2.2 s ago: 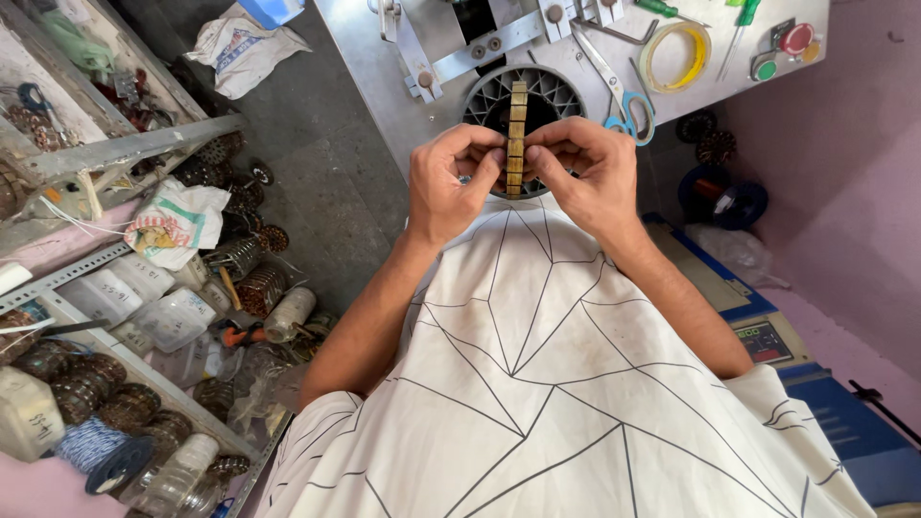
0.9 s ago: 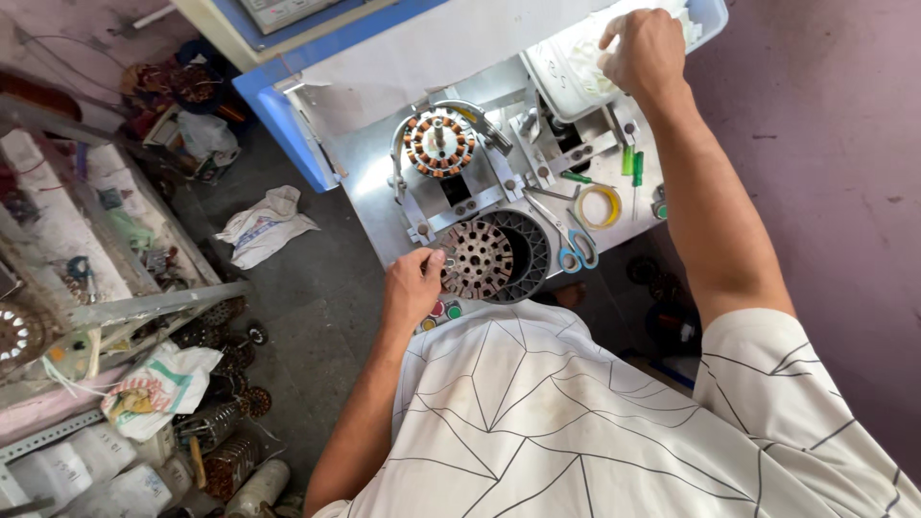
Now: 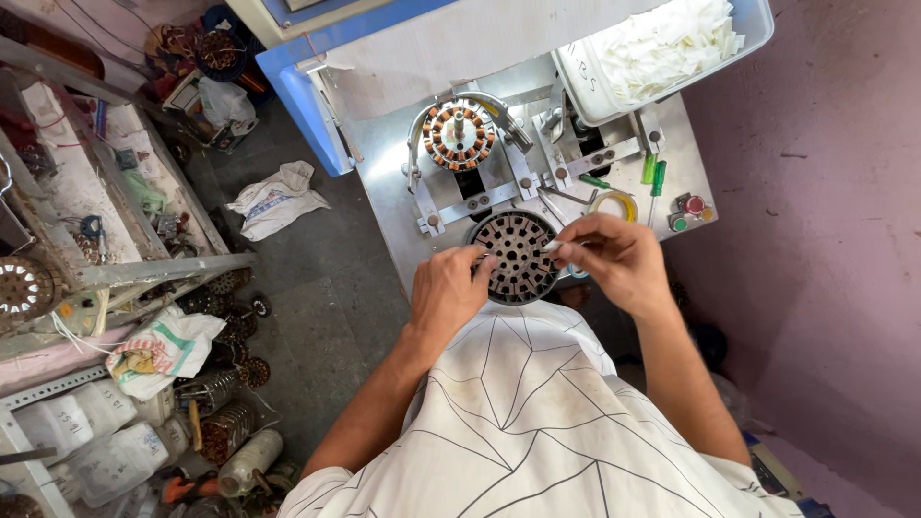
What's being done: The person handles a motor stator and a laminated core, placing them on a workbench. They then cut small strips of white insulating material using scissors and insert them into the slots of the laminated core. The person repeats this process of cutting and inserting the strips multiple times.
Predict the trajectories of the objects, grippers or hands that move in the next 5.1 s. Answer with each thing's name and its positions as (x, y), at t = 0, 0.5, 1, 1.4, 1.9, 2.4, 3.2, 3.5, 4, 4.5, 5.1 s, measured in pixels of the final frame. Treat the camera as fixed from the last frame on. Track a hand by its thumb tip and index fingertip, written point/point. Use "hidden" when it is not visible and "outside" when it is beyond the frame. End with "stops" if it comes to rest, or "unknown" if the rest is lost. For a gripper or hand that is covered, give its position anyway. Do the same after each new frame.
blue-handled scissors: (558, 219) (558, 219) (593, 234) (554, 241) (580, 286) (569, 325) (553, 320) (551, 319) (551, 321) (552, 322) (583, 312)
small white insulating strip: (551, 246) (548, 282) (531, 258) (531, 233) (537, 234) (545, 237) (538, 235) stops
left hand: (498, 262)/(490, 253) (547, 284)/(538, 279) (526, 252)/(522, 251) (531, 237)/(533, 222) (538, 240)/(533, 227) (547, 246)/(542, 233) (541, 244)/(535, 232) stops
right hand: (563, 247)/(561, 238) (554, 283)/(557, 281) (593, 257)/(606, 241) (559, 268)/(569, 250) (579, 311)/(585, 304) (575, 399)/(560, 368) (563, 392)/(556, 365) (563, 392)/(557, 369) (565, 392)/(560, 376) (575, 398)/(563, 377) (601, 389)/(581, 362)

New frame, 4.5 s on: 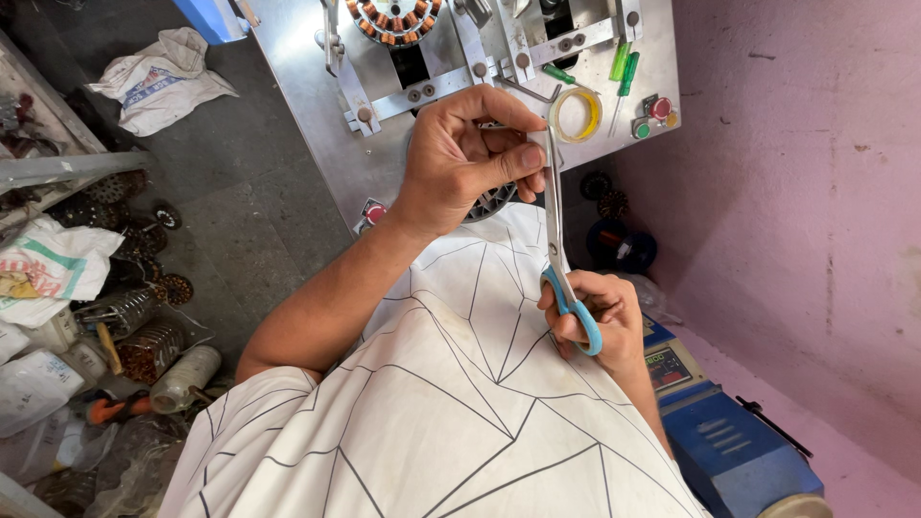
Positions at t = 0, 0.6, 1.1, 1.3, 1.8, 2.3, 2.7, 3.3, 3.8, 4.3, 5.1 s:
blue-handled scissors: (555, 249) (599, 237) (563, 248) (562, 245) (561, 244) (561, 245) (562, 247) (562, 249) (570, 209) (530, 111) (545, 129)
small white insulating strip: (538, 140) (538, 132) (543, 138) (543, 136) (542, 135) (541, 136) (541, 139) (539, 143) (542, 144) (549, 164) (573, 176)
left hand: (537, 153)/(532, 132) (538, 145)/(531, 125) (544, 149)/(537, 131) (541, 146)/(532, 131) (544, 147)/(534, 130) (542, 147)/(534, 133) (540, 151)/(533, 134) (538, 154)/(533, 135) (544, 159)/(553, 128) (542, 160)/(559, 142) (570, 173)/(568, 165)
right hand: (563, 325)/(545, 300) (594, 316)/(567, 285) (567, 323)/(550, 292) (562, 322)/(546, 292) (561, 318)/(547, 288) (563, 320)/(549, 292) (564, 322)/(551, 296) (563, 320)/(552, 296) (548, 245)/(560, 237) (532, 155)/(537, 146) (580, 165)/(590, 168)

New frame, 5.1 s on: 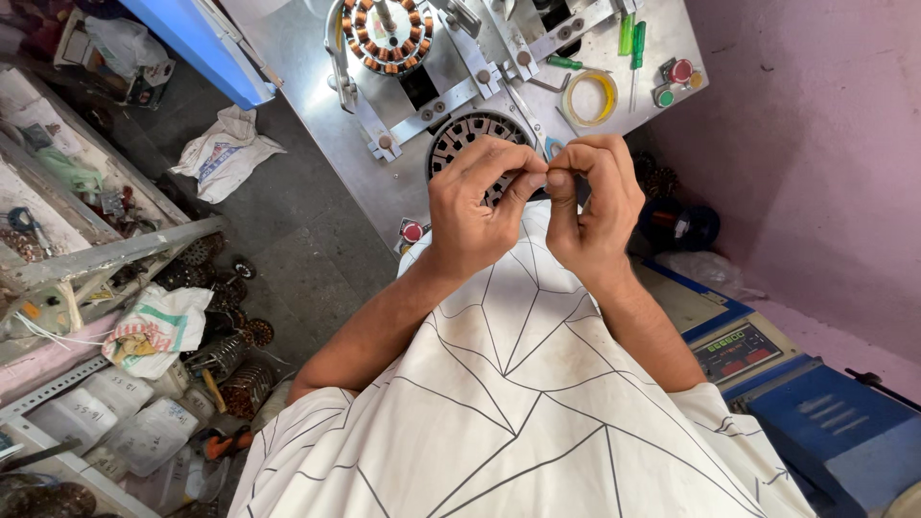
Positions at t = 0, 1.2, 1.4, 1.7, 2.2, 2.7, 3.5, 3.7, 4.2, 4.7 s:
small white insulating strip: (547, 171) (550, 175) (546, 176) (549, 178) (555, 186) (549, 179) (548, 179) (554, 183) (557, 189) (536, 205)
left hand: (542, 170)/(537, 163) (542, 179)/(541, 173) (538, 175)/(539, 170) (540, 180)/(540, 169) (545, 186)/(543, 176) (538, 174)/(540, 168) (539, 179)/(536, 173) (543, 185)/(540, 179) (548, 199)/(540, 191) (524, 208)/(522, 207)
right hand: (554, 159)/(564, 160) (555, 173)/(568, 171) (554, 173)/(563, 170) (559, 173)/(565, 166) (566, 181)/(568, 177) (560, 172)/(568, 168) (558, 183)/(569, 175) (566, 180)/(573, 175) (559, 196)/(566, 191) (538, 206)/(543, 197)

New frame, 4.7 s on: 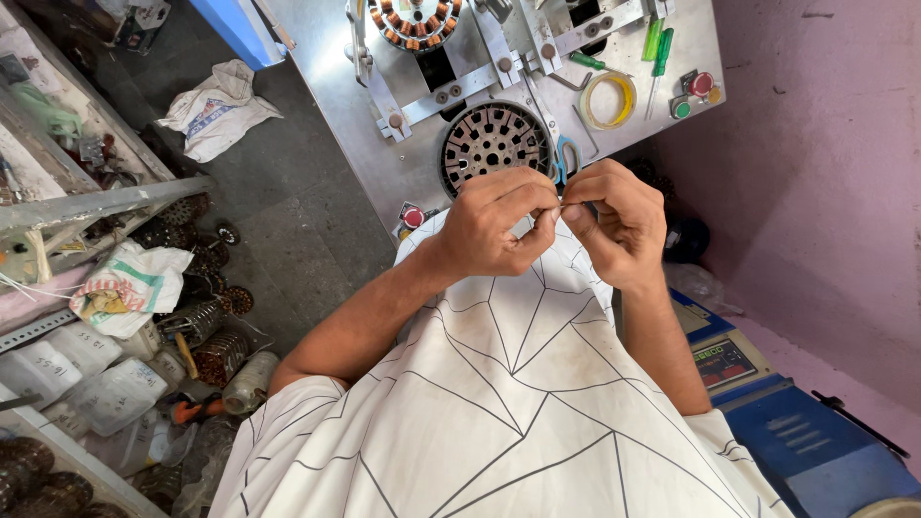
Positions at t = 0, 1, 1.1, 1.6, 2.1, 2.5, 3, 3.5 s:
slotted laminated metal core: (494, 148) (494, 148) (501, 155) (502, 162) (516, 164) (519, 156) (507, 157) (510, 155)
small white insulating strip: (560, 206) (511, 172) (509, 170) (525, 155) (548, 145) (507, 183) (510, 179) (512, 178)
left hand: (548, 207)/(548, 206) (467, 148)/(455, 138) (476, 155)/(462, 133) (504, 165)/(476, 127) (494, 164)/(481, 127) (489, 170)/(484, 152) (509, 173)/(495, 153) (496, 170)/(499, 145)
right hand: (561, 206)/(568, 198) (515, 182)/(519, 164) (512, 181)/(517, 164) (534, 162)/(534, 150) (553, 155)/(553, 141) (515, 189)/(520, 173) (515, 186)/(518, 176) (516, 190)/(526, 170)

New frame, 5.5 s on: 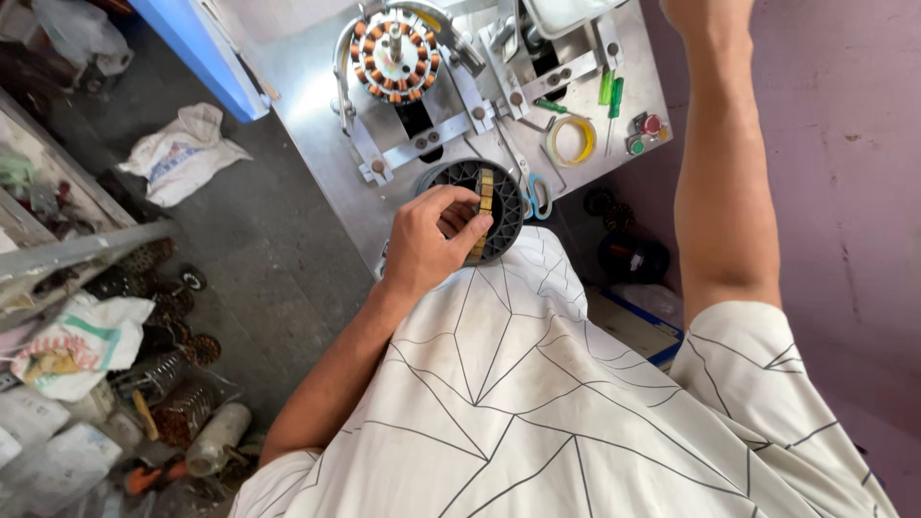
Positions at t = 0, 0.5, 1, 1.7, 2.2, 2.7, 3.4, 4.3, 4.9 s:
slotted laminated metal core: (484, 210) (499, 227) (492, 234) (457, 246) stops
blue-handled scissors: (524, 170) (524, 170) (524, 170) (524, 170) (524, 170) (526, 173) (562, 224) (520, 279) (521, 279)
small white insulating strip: hidden hidden (552, 111) (527, 210) (520, 216) (489, 180) (487, 178) (483, 167) (490, 170)
left hand: (489, 219)/(477, 202) (507, 226)/(511, 200) (510, 193)/(506, 159) (523, 207)/(520, 199) (512, 211)/(502, 208) (481, 180)/(476, 167) (492, 185)/(484, 170) (484, 179)/(480, 165) (492, 182)/(487, 165)

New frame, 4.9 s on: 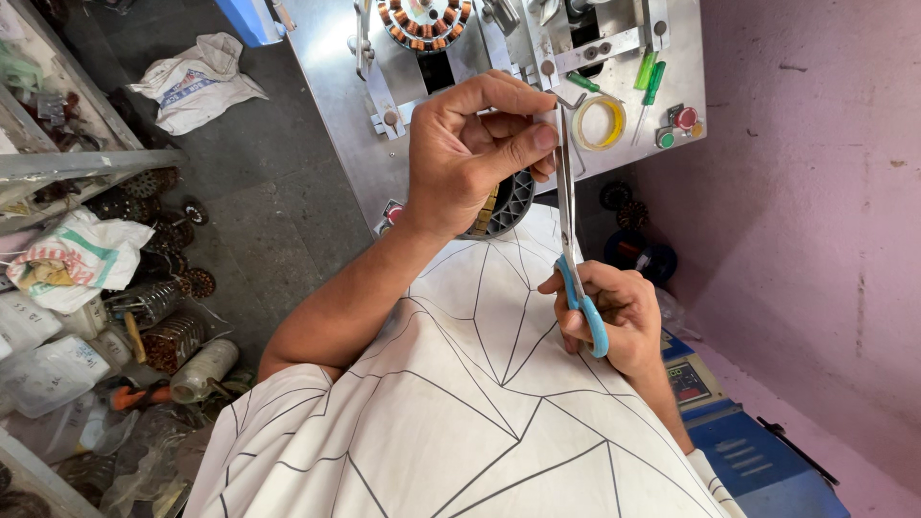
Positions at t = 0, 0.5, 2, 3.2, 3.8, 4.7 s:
blue-handled scissors: (567, 239) (567, 238) (620, 224) (568, 236) stops
small white insulating strip: (547, 119) (548, 117) (559, 138) (540, 116) stops
right hand: (562, 319)/(550, 289) (564, 319)/(550, 288) (606, 302)/(587, 273) (572, 314)/(556, 285) (570, 316)/(556, 288) (573, 314)/(564, 292)

